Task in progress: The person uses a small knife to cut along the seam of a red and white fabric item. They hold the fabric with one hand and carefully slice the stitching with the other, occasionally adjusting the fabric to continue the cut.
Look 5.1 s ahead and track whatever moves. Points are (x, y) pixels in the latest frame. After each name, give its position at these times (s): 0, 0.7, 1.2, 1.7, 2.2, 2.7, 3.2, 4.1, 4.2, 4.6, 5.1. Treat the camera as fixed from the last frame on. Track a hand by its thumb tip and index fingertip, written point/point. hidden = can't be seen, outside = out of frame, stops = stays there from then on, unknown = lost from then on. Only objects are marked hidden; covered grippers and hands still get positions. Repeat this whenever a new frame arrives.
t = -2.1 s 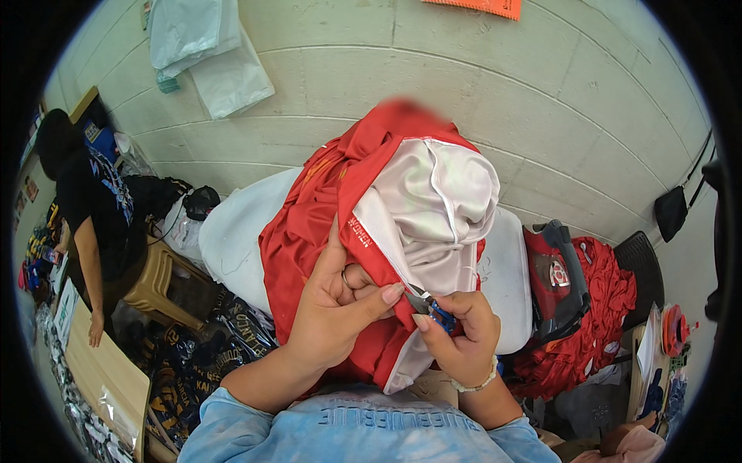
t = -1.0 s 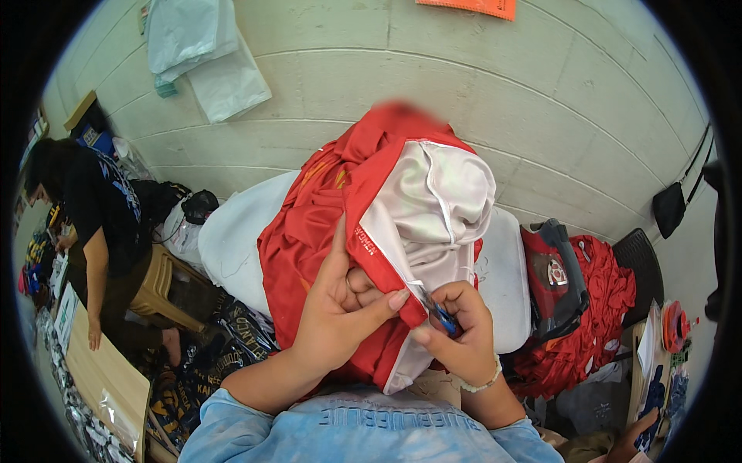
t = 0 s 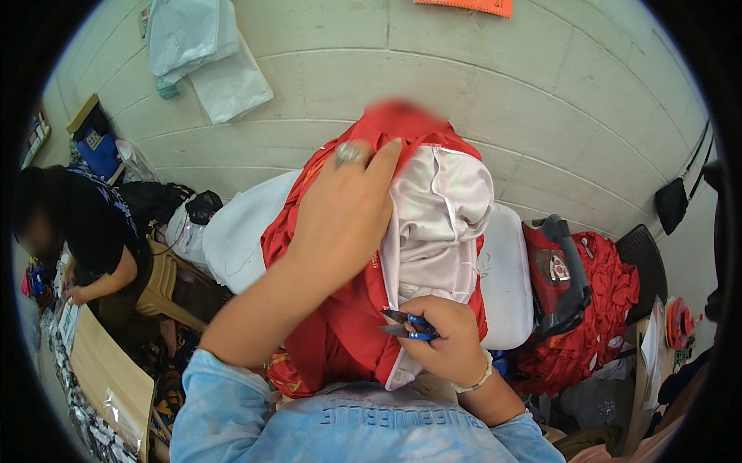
blue-handled thread snips: (413, 326) (456, 284) (461, 301) (449, 326) (445, 314) (442, 310) (443, 306) (433, 307) (432, 309) (459, 295) (448, 318)
red jersey with white inside: (394, 257) (390, 247) (395, 246) (392, 249) (390, 249) (390, 250) (389, 250) (417, 256) (418, 257) (405, 256) (386, 258)
left hand: (377, 191)/(389, 146) (306, 170)/(309, 157) (406, 254)/(415, 240) (407, 266)/(405, 225) (410, 283)/(379, 208) (410, 297)/(373, 208) (412, 299)/(372, 208) (389, 272)/(370, 218) (384, 270)/(372, 223) (382, 276)/(377, 231) (395, 285)/(397, 239)
right hand: (401, 334)/(403, 315) (429, 286)/(436, 284) (437, 307)/(451, 292) (430, 338)/(456, 318) (426, 324)/(454, 305) (420, 320)/(449, 298) (424, 317)/(449, 302) (426, 321)/(434, 304) (426, 322)/(434, 306) (443, 313)/(457, 284) (425, 332)/(453, 306)

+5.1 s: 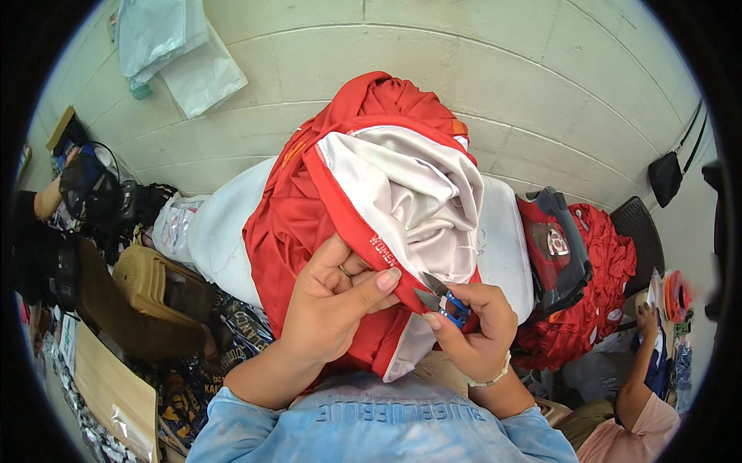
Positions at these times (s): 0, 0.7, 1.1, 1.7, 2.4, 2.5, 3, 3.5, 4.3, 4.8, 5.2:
blue-handled thread snips: (446, 303) (441, 298) (442, 299) (445, 293) (464, 302) (465, 294) (451, 305) (461, 295) (445, 302) stops
left hand: (387, 273)/(385, 221) (393, 278)/(390, 227) (397, 280)/(395, 235) (400, 285)/(393, 233) (410, 297)/(386, 214) (408, 293)/(378, 208) (407, 293)/(373, 204) (395, 278)/(361, 195) (403, 291)/(375, 208) (403, 287)/(370, 204) (395, 283)/(363, 200)
right hand: (423, 320)/(451, 291) (420, 315)/(446, 286) (425, 314)/(446, 287) (431, 312)/(446, 284) (433, 311)/(446, 291) (439, 314)/(453, 290) (427, 324)/(448, 292) (437, 310)/(456, 291) (424, 321)/(449, 292) stops

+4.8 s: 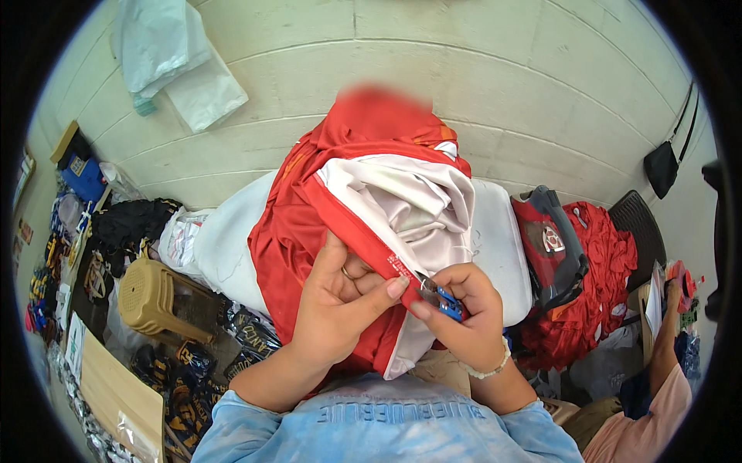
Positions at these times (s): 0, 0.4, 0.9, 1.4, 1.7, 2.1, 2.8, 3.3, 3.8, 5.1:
blue-handled thread snips: (438, 297) (436, 293) (431, 295) (429, 293) (437, 281) (447, 316) (457, 354) (493, 276) (522, 249) (441, 265)
red jersey with white inside: (372, 251) (374, 249) (372, 250) (372, 251) (375, 247) (363, 252) (360, 268) (369, 268) (365, 250) (356, 262)
left hand: (396, 283)/(363, 208) (388, 279)/(357, 205) (388, 283)/(353, 207) (387, 287)/(349, 210) (391, 282)/(347, 205) (390, 276)/(356, 205) (332, 218)/(329, 185) (380, 212)/(356, 195) (259, 99)/(280, 96) (360, 250)/(364, 225)
right hand: (417, 314)/(435, 287) (421, 312)/(441, 287) (415, 312)/(437, 287) (414, 308)/(436, 291) (424, 300)/(436, 280) (410, 327)/(440, 317) (451, 364)/(445, 346) (468, 273)/(467, 258) (485, 261)/(497, 255) (421, 288)/(436, 253)

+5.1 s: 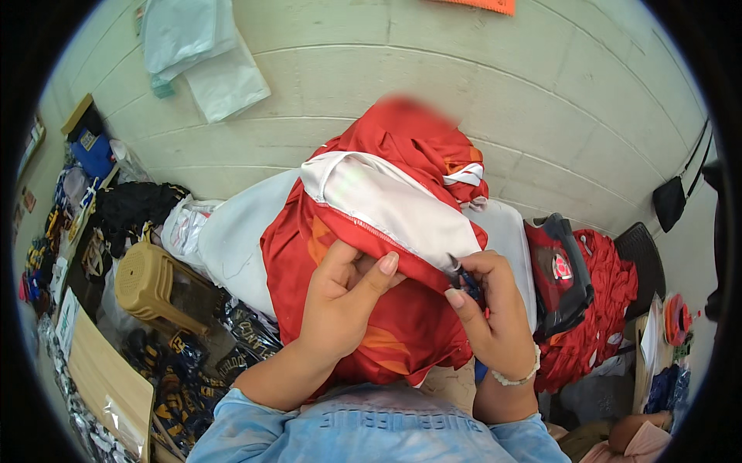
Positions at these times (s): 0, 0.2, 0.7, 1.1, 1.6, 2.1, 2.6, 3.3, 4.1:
blue-handled thread snips: (464, 279) (446, 276) (440, 271) (433, 266) (437, 265) (438, 267) (438, 267) (455, 275) (435, 273)
left hand: (387, 257)/(392, 232) (392, 269)/(388, 236) (388, 260)/(381, 223) (384, 261)/(372, 211) (388, 261)/(377, 217) (387, 258)/(374, 206) (391, 264)/(379, 216) (376, 247)/(365, 224) (389, 259)/(380, 221)
right hand: (442, 300)/(460, 267) (427, 292)/(442, 258) (420, 286)/(441, 258) (416, 286)/(437, 255) (420, 282)/(439, 254) (422, 287)/(440, 257) (422, 286)/(441, 256) (432, 291)/(453, 263) (413, 294)/(442, 264)

